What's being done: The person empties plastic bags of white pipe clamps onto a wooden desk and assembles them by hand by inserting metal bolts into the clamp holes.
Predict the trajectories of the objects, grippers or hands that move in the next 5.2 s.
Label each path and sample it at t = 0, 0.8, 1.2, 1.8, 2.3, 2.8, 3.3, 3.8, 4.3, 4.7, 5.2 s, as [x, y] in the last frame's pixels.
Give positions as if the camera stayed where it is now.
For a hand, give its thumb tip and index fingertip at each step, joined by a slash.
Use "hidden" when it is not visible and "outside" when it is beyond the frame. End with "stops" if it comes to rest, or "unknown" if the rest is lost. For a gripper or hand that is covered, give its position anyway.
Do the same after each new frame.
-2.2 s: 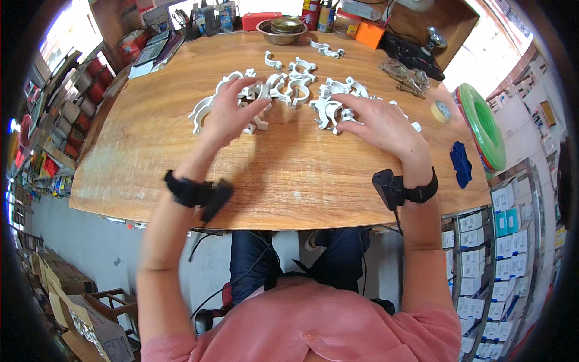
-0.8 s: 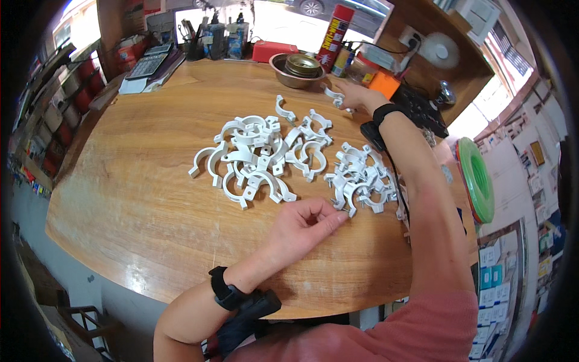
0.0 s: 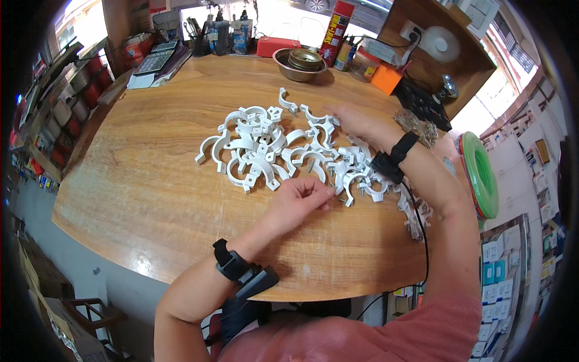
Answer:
white pipe clamp: hidden [338, 196] [333, 197] [332, 200] [328, 196] [327, 198] [328, 199] [333, 175] [341, 185] [344, 188] [337, 183]
left hand: [331, 191]/[329, 201] [337, 205]/[338, 159] [333, 206]/[335, 166] [334, 196]/[331, 168] [328, 189]/[325, 161] [329, 190]/[327, 170] [332, 193]/[329, 174] [338, 168]/[331, 153] [345, 179]/[336, 158] [346, 186]/[338, 160] [336, 177]/[330, 152]
right hand: [341, 123]/[325, 112] [355, 197]/[349, 183] [340, 192]/[335, 192] [351, 183]/[339, 184] [355, 177]/[341, 177] [357, 177]/[344, 180] [346, 181]/[335, 187] [340, 162]/[335, 167] [349, 169]/[344, 176] [349, 173]/[345, 175] [351, 167]/[340, 171]

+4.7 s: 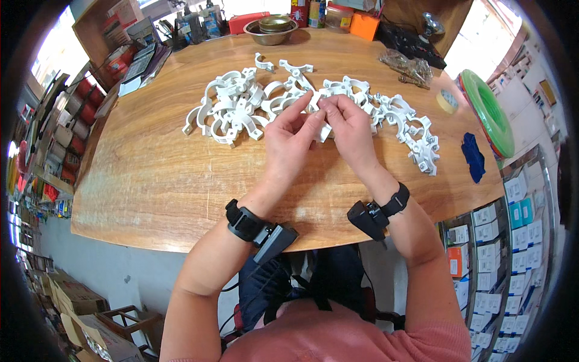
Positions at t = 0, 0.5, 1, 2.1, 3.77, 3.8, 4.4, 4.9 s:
white pipe clamp: [319, 118] [310, 113] [312, 114] [306, 116] stops
left hand: [321, 116]/[312, 95] [308, 108]/[301, 88] [313, 112]/[304, 97] [309, 120]/[300, 99] stops
right hand: [323, 103]/[323, 109] [321, 95]/[315, 104] [318, 103]/[317, 96] [314, 100]/[312, 102] [317, 102]/[311, 110] [315, 103]/[310, 109] [331, 89]/[312, 104] [321, 95]/[312, 99]

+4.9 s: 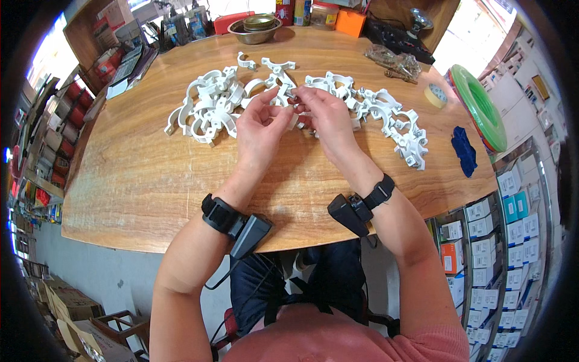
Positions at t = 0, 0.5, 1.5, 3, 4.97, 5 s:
white pipe clamp: [288, 108] [290, 107] [289, 107] [288, 108] [265, 117] [265, 117]
left hand: [290, 110]/[278, 92] [291, 110]/[282, 90] [289, 110]/[279, 92] [291, 110]/[279, 92] [260, 90]/[273, 90] [261, 91]/[274, 90]
right hand: [302, 89]/[293, 93] [315, 81]/[297, 90] [300, 90]/[292, 96] [297, 94]/[290, 100] [295, 159]/[293, 150] [293, 156]/[291, 145]

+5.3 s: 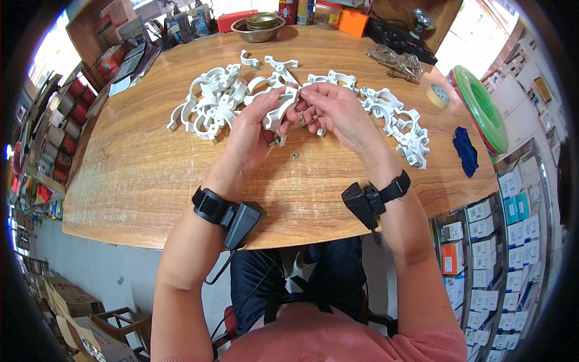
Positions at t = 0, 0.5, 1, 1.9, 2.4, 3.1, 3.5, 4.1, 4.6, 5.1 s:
white pipe clamp: [275, 117] [276, 118] [277, 120] [277, 119] [275, 118] [256, 110] [256, 106] [298, 117] [303, 100] [300, 103]
metal bolt: [286, 96] [285, 94] hidden hidden hidden hidden [287, 134] stops
metal bolt with nut: [275, 141] [279, 142] [279, 144] [278, 143] [279, 142] [273, 130] [277, 122] hidden hidden hidden
left hand: [273, 92]/[293, 92] [273, 89]/[294, 90] [279, 93]/[297, 91] [285, 95]/[298, 90] [281, 92]/[299, 87] [250, 80]/[265, 73] [242, 78]/[253, 71] [246, 76]/[268, 71] [305, 119]/[299, 84] [299, 110]/[293, 79]
right hand: [306, 90]/[297, 98] [305, 93]/[298, 100] [305, 94]/[294, 102] [302, 93]/[288, 100] [303, 91]/[290, 105] [293, 112]/[298, 123] [288, 126]/[289, 122] [323, 102]/[307, 90] [311, 95]/[313, 83] [306, 90]/[305, 92]

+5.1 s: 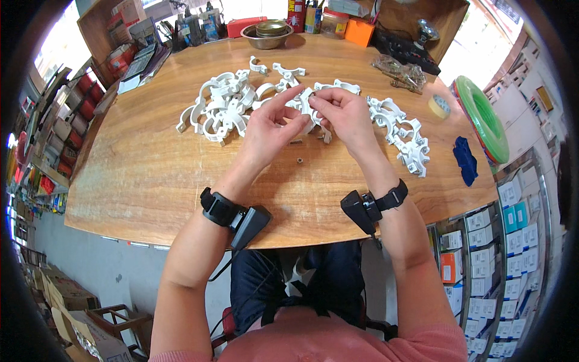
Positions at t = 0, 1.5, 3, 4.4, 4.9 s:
left hand: [306, 118]/[301, 88] [298, 112]/[290, 90] [301, 118]/[293, 99] unknown

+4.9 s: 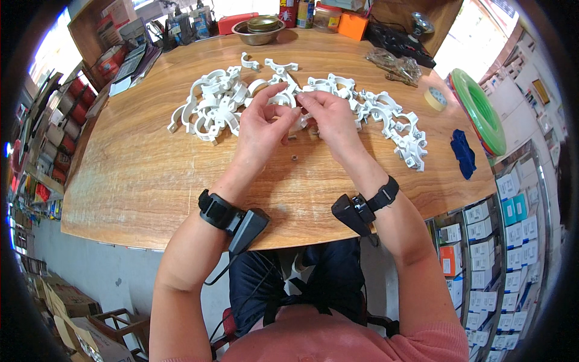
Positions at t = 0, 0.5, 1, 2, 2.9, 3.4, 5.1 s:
right hand: [302, 94]/[297, 103] [306, 90]/[298, 96] [310, 86]/[300, 95] [303, 94]/[298, 100] [312, 87]/[297, 99] [305, 93]/[298, 100] [307, 92]/[297, 100]

